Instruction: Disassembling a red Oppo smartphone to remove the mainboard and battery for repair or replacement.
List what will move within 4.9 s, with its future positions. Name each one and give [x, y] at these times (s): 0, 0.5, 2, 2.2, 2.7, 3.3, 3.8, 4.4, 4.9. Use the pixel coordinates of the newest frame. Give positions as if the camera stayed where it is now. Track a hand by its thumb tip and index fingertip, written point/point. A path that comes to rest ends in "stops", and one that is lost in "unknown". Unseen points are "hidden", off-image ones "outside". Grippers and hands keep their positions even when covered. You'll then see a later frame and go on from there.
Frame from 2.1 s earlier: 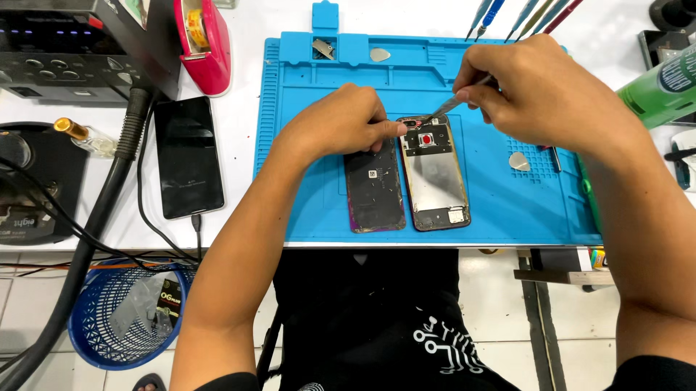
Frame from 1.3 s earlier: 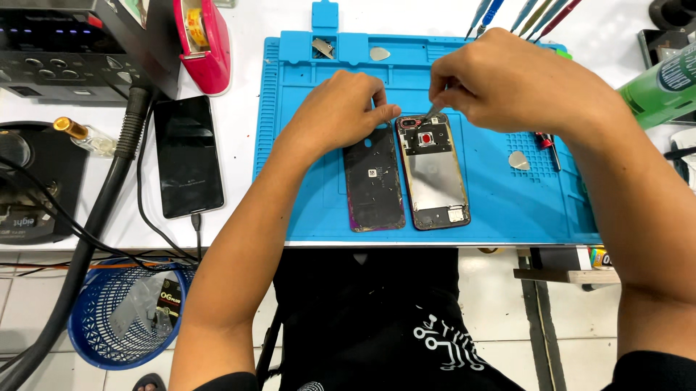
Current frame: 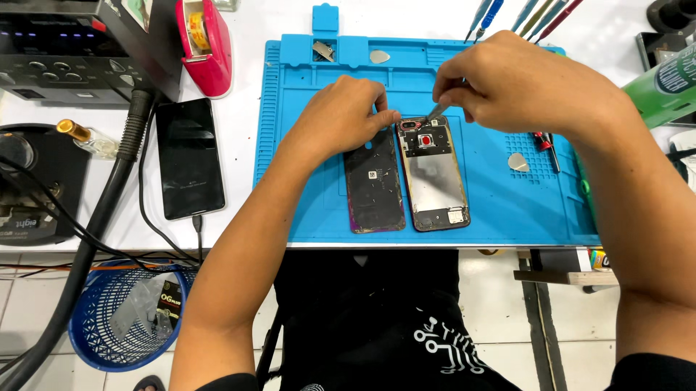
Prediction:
silver precision screwdriver: [450, 97] [452, 96] [465, 93] [463, 92] [479, 89] [463, 93] [467, 88] [467, 89] [473, 92]
left hand: [399, 117]/[376, 120] [400, 117]/[377, 120] [398, 117]/[377, 120] [414, 136]/[414, 120] [419, 123]/[370, 160] [393, 103]/[387, 103] [394, 105]/[387, 107] [375, 106]/[384, 104] [379, 104]/[383, 105]
right hand: [446, 96]/[445, 106] [450, 100]/[434, 94] [474, 93]/[458, 104] [469, 91]/[463, 93] [476, 83]/[479, 95] [456, 84]/[473, 106] [473, 88]/[451, 94] [471, 91]/[451, 87] [469, 89]/[458, 96]

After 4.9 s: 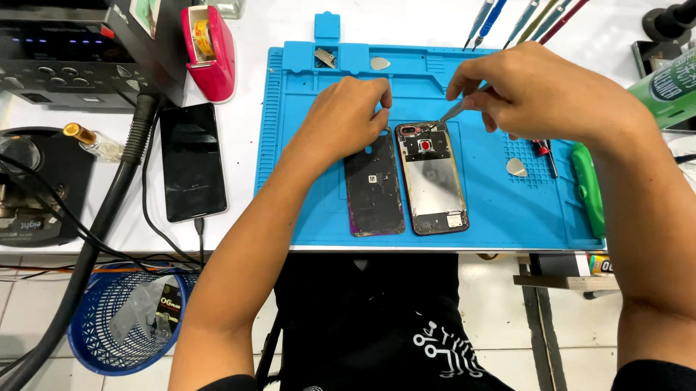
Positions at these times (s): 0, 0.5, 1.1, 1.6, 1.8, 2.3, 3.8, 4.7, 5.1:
silver precision screwdriver: [470, 99] [473, 102] [481, 102] [488, 98] [486, 98] [478, 94] stops
left hand: [379, 110]/[383, 111] [382, 111]/[383, 113] [396, 129]/[401, 107] [416, 135]/[382, 165] [409, 132]/[373, 170] [407, 117]/[375, 152] [403, 124]/[382, 133] [399, 100]/[385, 112] [398, 103]/[386, 111]
right hand: [467, 96]/[455, 102] [451, 119]/[467, 99] [484, 106]/[475, 106] [490, 95]/[488, 99] [484, 96]/[484, 100] [481, 88]/[478, 98] [455, 81]/[474, 94] [466, 83]/[466, 87] [484, 95]/[461, 95]

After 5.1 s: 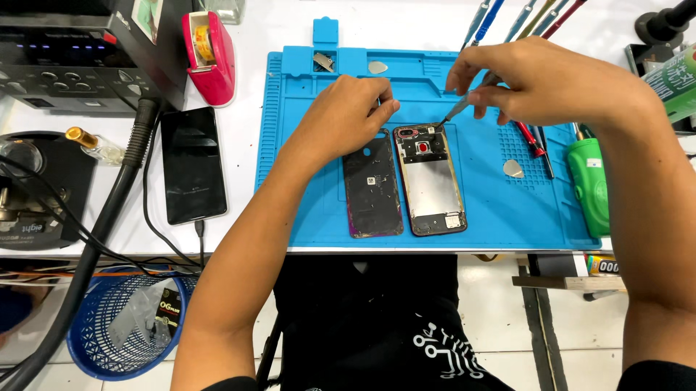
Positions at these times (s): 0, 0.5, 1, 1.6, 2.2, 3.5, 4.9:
silver precision screwdriver: [471, 96] [475, 99] [479, 99] [475, 98] [467, 92] [456, 91] [479, 92]
left hand: [395, 106]/[384, 114] [396, 107]/[383, 117] [396, 109]/[383, 118] [397, 109]/[384, 119] [398, 114]/[386, 119] [409, 131]/[401, 123] [411, 142]/[406, 150]
right hand: [480, 97]/[457, 97] [463, 91]/[469, 97] [483, 95]/[474, 103] [480, 92]/[472, 100] [463, 101]/[455, 93] [465, 94]/[450, 97] [475, 86]/[476, 95]

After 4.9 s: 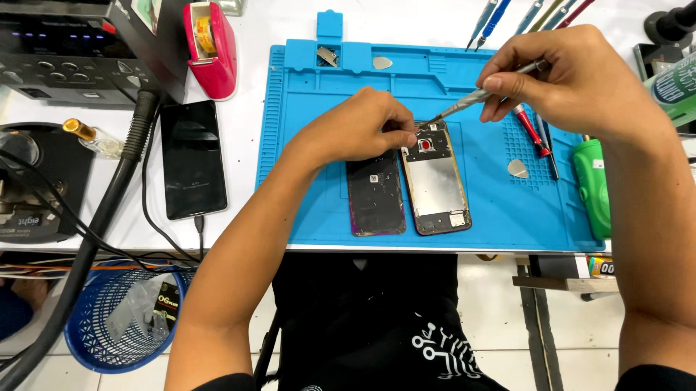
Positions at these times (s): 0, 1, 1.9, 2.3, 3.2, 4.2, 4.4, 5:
silver precision screwdriver: [487, 90] [446, 95] [427, 96] [431, 94] [434, 94] [443, 98] [459, 93] [444, 100]
left hand: [415, 139]/[410, 148] [388, 146]/[375, 161] [377, 124]/[389, 134] [379, 125]/[390, 132] [378, 127]/[390, 134] [403, 131]/[394, 134] [399, 130]/[376, 148] [405, 102]/[378, 131]
right hand: [483, 84]/[484, 92] [437, 94]/[442, 95] [416, 88]/[428, 96] [423, 86]/[431, 101] [436, 94]/[421, 93] [446, 94]/[438, 99] [453, 88]/[457, 100] [438, 103]/[433, 104]

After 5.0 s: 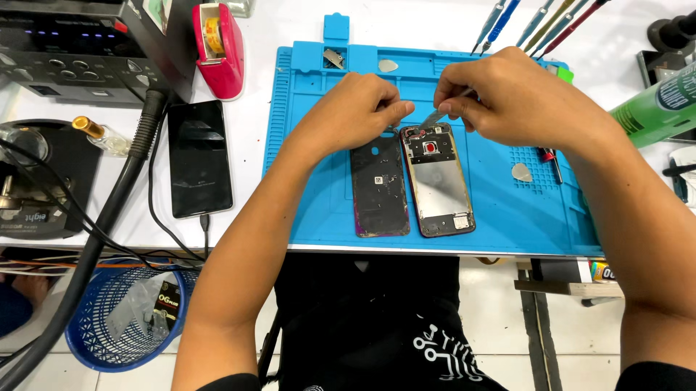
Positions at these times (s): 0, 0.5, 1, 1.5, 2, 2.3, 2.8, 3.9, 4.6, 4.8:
silver precision screwdriver: [451, 103] [439, 106] [442, 102] [445, 107] [452, 104] [452, 108] [455, 104] [522, 120] [509, 145] [509, 145]
left hand: [412, 105]/[385, 132] [411, 97]/[386, 117] [410, 96]/[387, 115] [412, 98]/[389, 114] [410, 98]/[388, 115] [410, 99]/[389, 115] [400, 120]/[407, 109] [409, 117]/[388, 130] [404, 102]/[416, 101] [404, 100]/[416, 98]
right hand: [445, 106]/[440, 106] [434, 101]/[435, 116] [434, 111]/[417, 107] [439, 108]/[426, 107] [436, 103]/[428, 106] [444, 109]/[435, 117] [450, 104]/[443, 109] [523, 123]/[520, 113] [510, 176]/[512, 157] [436, 248]/[466, 188]

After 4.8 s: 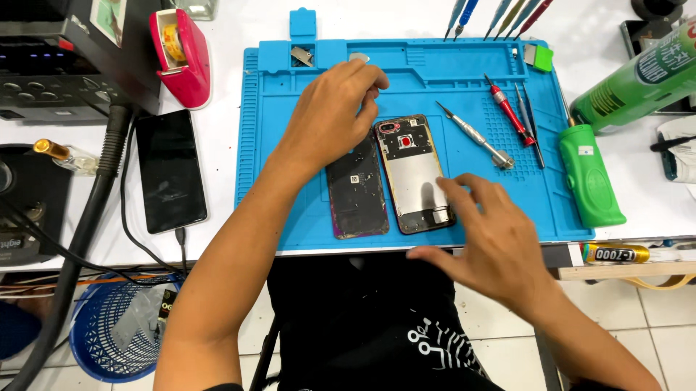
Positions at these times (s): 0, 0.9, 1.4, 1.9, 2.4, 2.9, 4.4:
red Oppo smartphone without back cover: [414, 174] [422, 167] [446, 158] [470, 150] [467, 153] [443, 139] [438, 145]
left hand: [369, 96]/[381, 93] [362, 94]/[372, 92] [399, 128]/[410, 102] [400, 96]/[428, 79] [401, 96]/[417, 122] [437, 143]/[445, 108] [450, 157]/[435, 101]
right hand: [414, 246]/[441, 182] [435, 214]/[440, 179] [451, 192]/[454, 182] [511, 163]/[475, 189] [504, 164]/[474, 187] [478, 165]/[443, 176] [519, 68]/[517, 46]

